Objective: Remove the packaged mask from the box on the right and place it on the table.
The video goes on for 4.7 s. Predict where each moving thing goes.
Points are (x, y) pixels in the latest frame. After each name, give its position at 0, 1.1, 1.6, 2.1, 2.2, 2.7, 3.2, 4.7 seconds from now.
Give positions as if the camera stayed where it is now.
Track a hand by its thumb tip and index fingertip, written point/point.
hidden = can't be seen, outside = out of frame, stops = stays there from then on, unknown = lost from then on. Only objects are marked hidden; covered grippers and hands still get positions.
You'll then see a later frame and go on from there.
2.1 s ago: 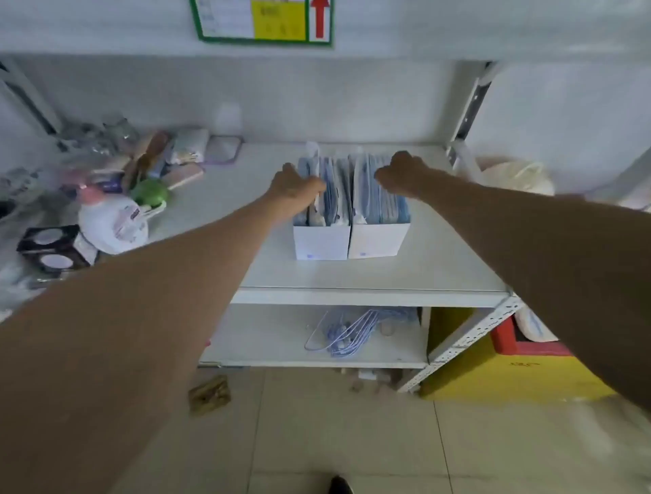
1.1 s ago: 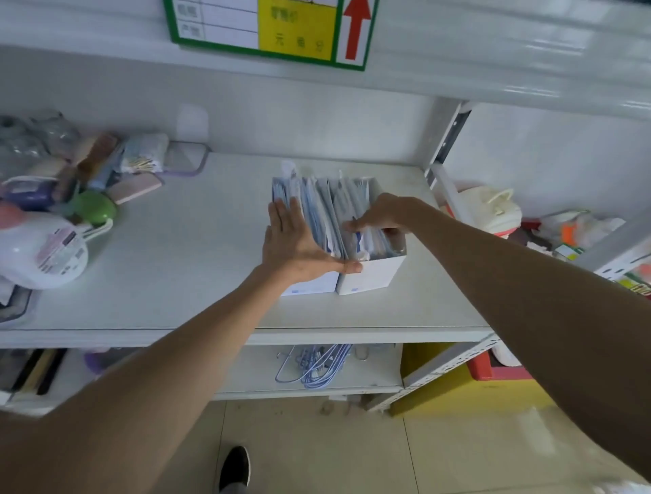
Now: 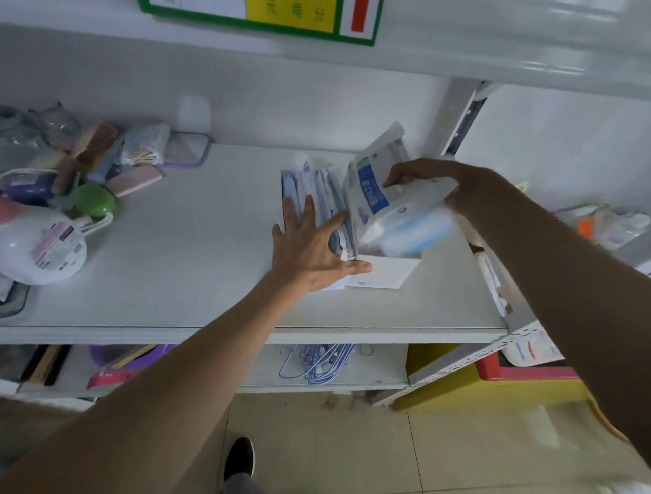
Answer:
bluish-white cardboard box: (320, 244) (320, 244) (320, 244) (316, 242) (322, 240) (329, 241) (343, 239) (365, 229)
stack of blue-striped mask packages: (395, 194) (196, 231) stops
bundle of blue masks in clear wrap: (315, 199) (315, 199) (315, 199) (310, 211) (315, 208) (321, 205) (337, 196) (286, 151)
left hand: (371, 265)/(345, 206) (163, 245)/(165, 254) (187, 229)/(146, 189) (336, 267)/(305, 228) (333, 267)/(307, 231) (337, 265)/(317, 228) (331, 264)/(315, 224) (298, 318)/(301, 270)
right hand: (383, 184)/(378, 184) (192, 237)/(207, 237) (282, 191)/(337, 187) (282, 216)/(323, 203) (289, 218)/(325, 195) (305, 211)/(338, 205) (321, 194)/(353, 186) (292, 148)/(304, 156)

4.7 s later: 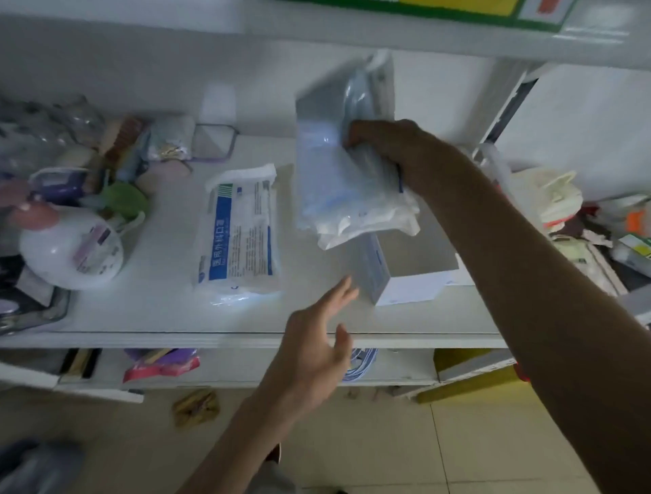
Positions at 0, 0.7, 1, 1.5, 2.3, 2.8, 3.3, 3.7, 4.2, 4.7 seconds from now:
stack of blue-striped mask packages: (239, 232) (220, 233) (205, 228) (205, 234) (246, 196) (279, 212) (267, 216) (255, 180) (263, 208) (274, 210)
bundle of blue masks in clear wrap: (351, 153) (283, 228) (285, 230) (288, 230) (303, 221) (299, 248) stops
single blue-striped mask package: hidden hidden hidden hidden hidden hidden (351, 203) (288, 167) (270, 199) (278, 201)
left hand: (349, 328)/(350, 277) (221, 230)/(213, 231) (201, 221)/(193, 211) (187, 226)/(196, 222) (248, 179)/(249, 190) (279, 194)/(276, 193) (262, 200)/(265, 202) (227, 133)/(266, 149) (255, 189)/(270, 199) (263, 193)/(277, 200)
right hand: (342, 144)/(349, 152) (292, 216)/(308, 216) (311, 206)/(332, 179) (344, 208)/(349, 217) (347, 216)/(337, 208) (329, 235)/(327, 232) (366, 180)/(367, 173) (304, 161)/(306, 174) (337, 249)/(336, 249) (336, 224)/(334, 230)

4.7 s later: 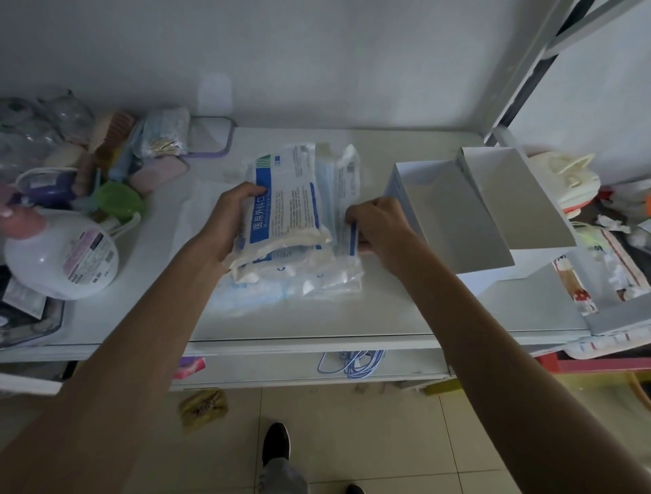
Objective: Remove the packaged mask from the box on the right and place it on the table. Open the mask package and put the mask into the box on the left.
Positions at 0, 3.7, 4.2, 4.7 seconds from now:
stack of blue-striped mask packages: (282, 209) (281, 145) stops
bundle of blue masks in clear wrap: (328, 255) (331, 224) (424, 205) (498, 189)
bundle of white masks in clear wrap: (229, 275) (251, 245) (330, 220) (434, 187)
left hand: (269, 190)/(284, 197) (272, 251)/(245, 253) unknown
right hand: (348, 222)/(345, 227) (314, 228)/(329, 225) unknown

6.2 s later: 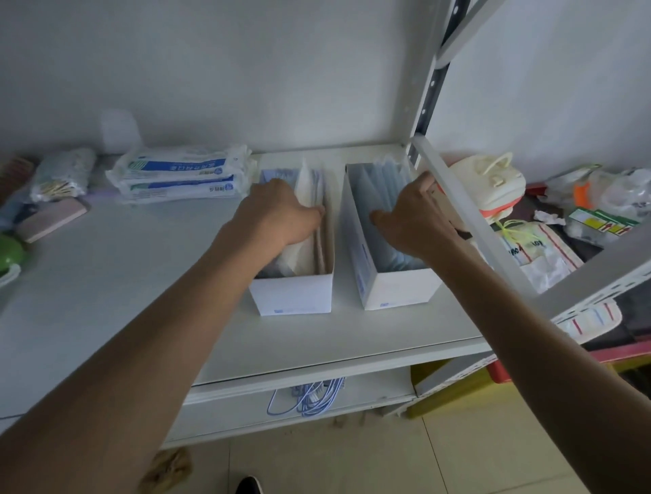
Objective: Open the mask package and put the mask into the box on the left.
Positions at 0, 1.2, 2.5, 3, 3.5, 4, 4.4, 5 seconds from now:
bluish-white cardboard box: (293, 260) (227, 279) (204, 289) (195, 295) (187, 287) stops
white cardboard box: (392, 250) (281, 263) (308, 265) stops
bundle of blue masks in clear wrap: (387, 214) (304, 237) (304, 237) (304, 237) (304, 237) (304, 237) (304, 237) (304, 231)
bundle of white masks in clear wrap: (300, 229) (223, 258) (226, 266) (224, 254) (386, 202) (390, 202) (399, 205) (405, 201)
left hand: (320, 201)/(285, 197) (199, 260)/(172, 228) (165, 283)/(140, 244) (162, 287)/(137, 241) (290, 238)/(265, 227) (299, 240)/(275, 229) (264, 234)/(264, 248) (308, 238)/(293, 239)
right hand: (379, 209)/(415, 181) (260, 233)/(268, 247) (214, 239)/(205, 216) (205, 217)/(193, 202) (382, 184)/(382, 171) (390, 174)/(384, 157) (395, 179)/(390, 167) (403, 176)/(396, 166)

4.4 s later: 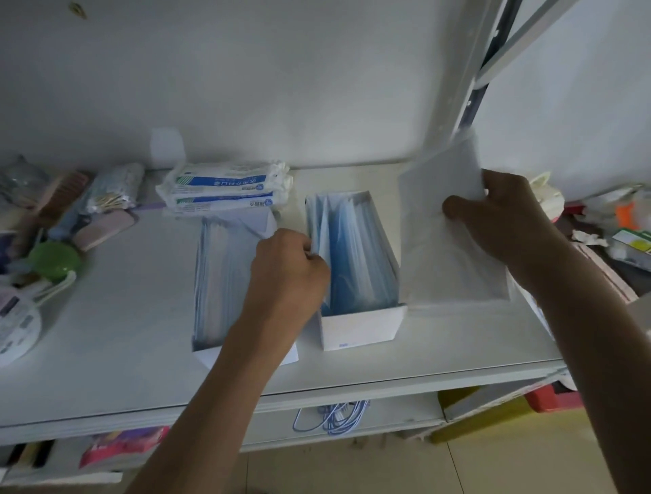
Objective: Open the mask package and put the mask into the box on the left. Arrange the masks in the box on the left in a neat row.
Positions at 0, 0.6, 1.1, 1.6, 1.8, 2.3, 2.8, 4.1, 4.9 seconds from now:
bundle of blue masks in clear wrap: (349, 253) (348, 248) (335, 250) (341, 251) (340, 252) (319, 238) (234, 206) (252, 235) (231, 249)
bundle of white masks in clear wrap: (451, 226) (458, 222) (458, 228) (450, 234) (449, 234) (400, 215) (364, 221) (316, 304) (316, 304)
left hand: (312, 251)/(313, 264) (355, 255)/(339, 256) (323, 248)/(322, 230) (319, 246)/(337, 235) (322, 244)/(333, 233) (292, 236)/(303, 218) (188, 203)/(207, 191) (225, 251)/(236, 233) (218, 243)/(206, 232)
right hand: (446, 200)/(439, 188) (455, 197)/(447, 187) (456, 202)/(448, 192) (442, 206)/(436, 193) (441, 208)/(435, 196) (409, 192)/(401, 175) (380, 183)/(384, 170) (293, 224)/(286, 218) (272, 242)/(263, 232)

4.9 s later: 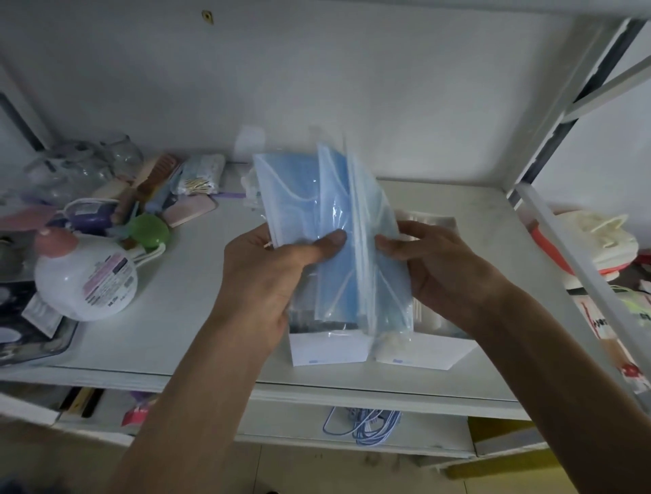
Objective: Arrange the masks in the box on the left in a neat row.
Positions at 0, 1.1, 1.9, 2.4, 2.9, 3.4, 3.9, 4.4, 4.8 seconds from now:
bundle of blue masks in clear wrap: (336, 244) (299, 247) (337, 265) (345, 239) (335, 261) (336, 254) (335, 260) (350, 251) (357, 251)
left hand: (347, 237)/(328, 226) (315, 225)/(291, 228) (353, 235)/(330, 221) (351, 261)/(358, 264) (319, 284)/(294, 266) (322, 270)/(299, 233) (310, 278)/(304, 273) (348, 264)/(351, 265) (349, 278)/(363, 266)
right hand: (376, 244)/(362, 233) (378, 229)/(365, 240) (353, 283)/(347, 271) (350, 237)/(358, 202) (345, 226)/(325, 165) (352, 243)/(349, 182) (357, 248)/(352, 186) (348, 244)/(362, 230) (377, 247)/(377, 230)

